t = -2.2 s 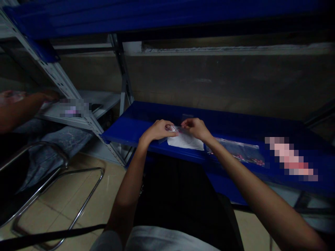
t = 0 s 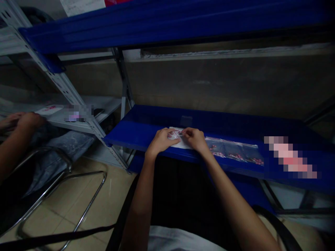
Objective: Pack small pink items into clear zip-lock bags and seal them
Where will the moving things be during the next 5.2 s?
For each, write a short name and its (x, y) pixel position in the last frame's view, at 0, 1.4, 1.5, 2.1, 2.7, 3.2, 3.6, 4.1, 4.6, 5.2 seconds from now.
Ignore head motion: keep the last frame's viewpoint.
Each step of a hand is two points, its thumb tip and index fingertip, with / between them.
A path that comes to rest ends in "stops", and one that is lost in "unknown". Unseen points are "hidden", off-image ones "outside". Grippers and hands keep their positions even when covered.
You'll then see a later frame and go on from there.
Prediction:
clear zip-lock bag: (173, 135) (170, 149) (170, 148) (169, 136) (170, 134) (172, 133) (175, 134) (182, 137) (189, 137) (191, 139)
left hand: (181, 141)/(177, 131) (182, 147)/(176, 142) (181, 146)/(175, 140) (178, 135)/(171, 130) (179, 133)/(173, 131) (179, 135)/(175, 130) (183, 137)/(181, 128) (181, 127)/(181, 125) (187, 129)/(187, 129) (193, 131)/(192, 132)
right hand: (185, 134)/(181, 134) (186, 137)/(184, 137) (184, 135)/(181, 134) (179, 133)/(176, 132) (181, 131)/(178, 131) (179, 129)/(178, 130) (177, 129)/(180, 136) (188, 131)/(189, 126) (196, 133)/(200, 125) (196, 132)/(196, 135)

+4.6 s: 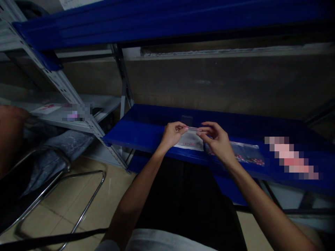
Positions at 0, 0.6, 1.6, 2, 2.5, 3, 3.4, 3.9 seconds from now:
clear zip-lock bag: (190, 137) (191, 139) (235, 133) (261, 147) (254, 153) (254, 153) hidden hidden
left hand: (188, 129)/(188, 129) (193, 131)/(193, 132) (229, 129)/(231, 128) (252, 141)/(252, 137) (243, 136)/(242, 132) (162, 132)/(163, 132) (156, 133)/(157, 133) (157, 134)/(159, 134)
right hand: (197, 133)/(201, 125) (196, 132)/(197, 135) (241, 128)/(240, 126) (267, 148)/(269, 143) unknown

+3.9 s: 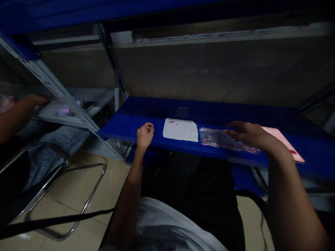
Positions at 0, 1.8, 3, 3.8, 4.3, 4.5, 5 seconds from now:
clear zip-lock bag: (182, 112) (182, 112) (175, 131) (176, 133) (173, 134) stops
left hand: (152, 126)/(154, 126) (178, 115)/(178, 114) (170, 130)/(167, 127) (182, 139)/(178, 122) (179, 138)/(174, 125) (178, 137)/(173, 125) (176, 139)/(172, 129)

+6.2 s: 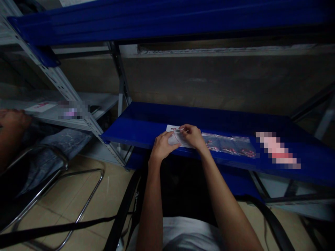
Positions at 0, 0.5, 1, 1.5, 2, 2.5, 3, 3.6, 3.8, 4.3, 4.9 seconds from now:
clear zip-lock bag: (175, 139) (173, 139) (172, 138) (171, 138) (172, 137) (172, 137) (170, 136) (172, 138) (172, 138) (171, 139) (182, 140)
left hand: (179, 145)/(176, 133) (178, 144)/(173, 133) (179, 142)/(175, 131) (177, 142)/(171, 132) (178, 142)/(173, 131) (179, 141)/(173, 131) (178, 139)/(171, 130) (180, 142)/(174, 133) (180, 143)/(175, 133) (178, 143)/(175, 133) (180, 134)/(180, 135)
right hand: (182, 132)/(178, 131) (179, 129)/(176, 129) (175, 134)/(175, 138) (176, 130)/(175, 130) (175, 132)/(174, 133) (176, 129)/(174, 129) (177, 130)/(174, 130) (177, 135)/(177, 136) (174, 135)/(174, 138) (174, 139)/(176, 143) (188, 136)/(189, 132)

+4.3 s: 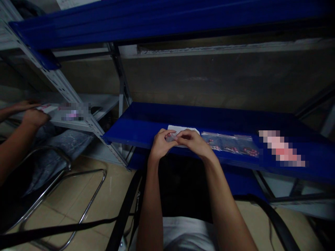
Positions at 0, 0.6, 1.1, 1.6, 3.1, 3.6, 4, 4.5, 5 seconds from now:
clear zip-lock bag: (172, 138) (182, 140) (186, 140) (188, 141) (195, 137) (228, 135) (233, 142) (216, 141) (215, 141)
left hand: (179, 142)/(176, 132) (181, 133)/(181, 134) (182, 131)/(182, 134) (189, 133)/(189, 135) (190, 133)/(192, 134) (223, 133)/(220, 128) (230, 137)/(229, 132) (182, 134)/(181, 133) (172, 133)/(173, 132)
right hand: (175, 139)/(176, 143) (189, 135)/(190, 131) (194, 134)/(194, 136) (190, 134)/(190, 138) (199, 138)/(200, 131) (231, 135)/(236, 126) (240, 142)/(240, 140) (224, 138)/(221, 137) (193, 149)/(186, 147)

